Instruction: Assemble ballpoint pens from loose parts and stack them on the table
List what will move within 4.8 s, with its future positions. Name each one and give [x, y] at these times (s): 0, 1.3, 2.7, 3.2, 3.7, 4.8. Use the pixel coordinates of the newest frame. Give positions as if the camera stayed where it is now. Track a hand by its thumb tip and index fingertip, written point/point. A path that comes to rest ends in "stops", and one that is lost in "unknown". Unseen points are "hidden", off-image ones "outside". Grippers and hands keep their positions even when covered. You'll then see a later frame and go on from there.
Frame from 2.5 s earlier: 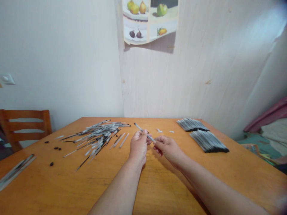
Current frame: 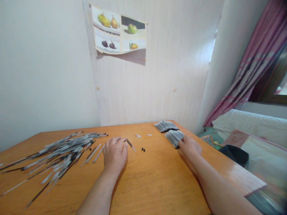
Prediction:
clear pen barrel: [94, 153] [94, 153] [94, 153] [94, 153] [93, 150] [105, 148]
black ink refill: [130, 145] [130, 145] [130, 145] [130, 146] [128, 148] [122, 135]
left hand: [125, 144]/[126, 141] [119, 143]/[121, 141] [100, 154]/[99, 154] [99, 154]/[102, 153] [99, 157]/[101, 155] [115, 141]/[116, 144]
right hand: [182, 141]/[182, 143] [172, 140]/[173, 143] [137, 151]/[138, 152] [137, 152]/[137, 154] [136, 153]/[136, 155] [127, 147]/[128, 150]

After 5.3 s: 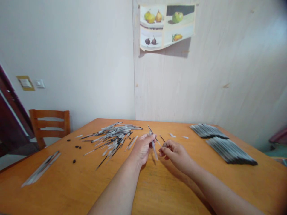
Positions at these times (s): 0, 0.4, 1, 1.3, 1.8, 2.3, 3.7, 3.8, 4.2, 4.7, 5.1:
clear pen barrel: [154, 148] [155, 146] [147, 136] [148, 137] [155, 142] [158, 144] [160, 144] stops
black ink refill: [155, 137] [158, 135] [168, 136] [166, 138] [164, 142] [159, 144] hidden hidden hidden hidden hidden
small black end cap: [180, 150] [180, 150] [180, 150] [180, 150] hidden hidden hidden [172, 143] [168, 143] stops
left hand: [156, 135]/[156, 138] [155, 134]/[156, 135] [146, 139]/[150, 135] [147, 140]/[152, 138] [154, 145]/[160, 143] [157, 147]/[164, 144] [159, 147]/[164, 148] [160, 148]/[165, 148] [160, 148]/[165, 150] [160, 149]/[166, 151] [162, 150]/[165, 153]
right hand: [162, 149]/[162, 150] [169, 141]/[167, 140] [183, 136]/[183, 132] [182, 137]/[181, 133] [176, 139]/[176, 136] [172, 138]/[173, 140] [178, 147]/[177, 147] [176, 146]/[174, 145] [169, 144]/[169, 145] stops

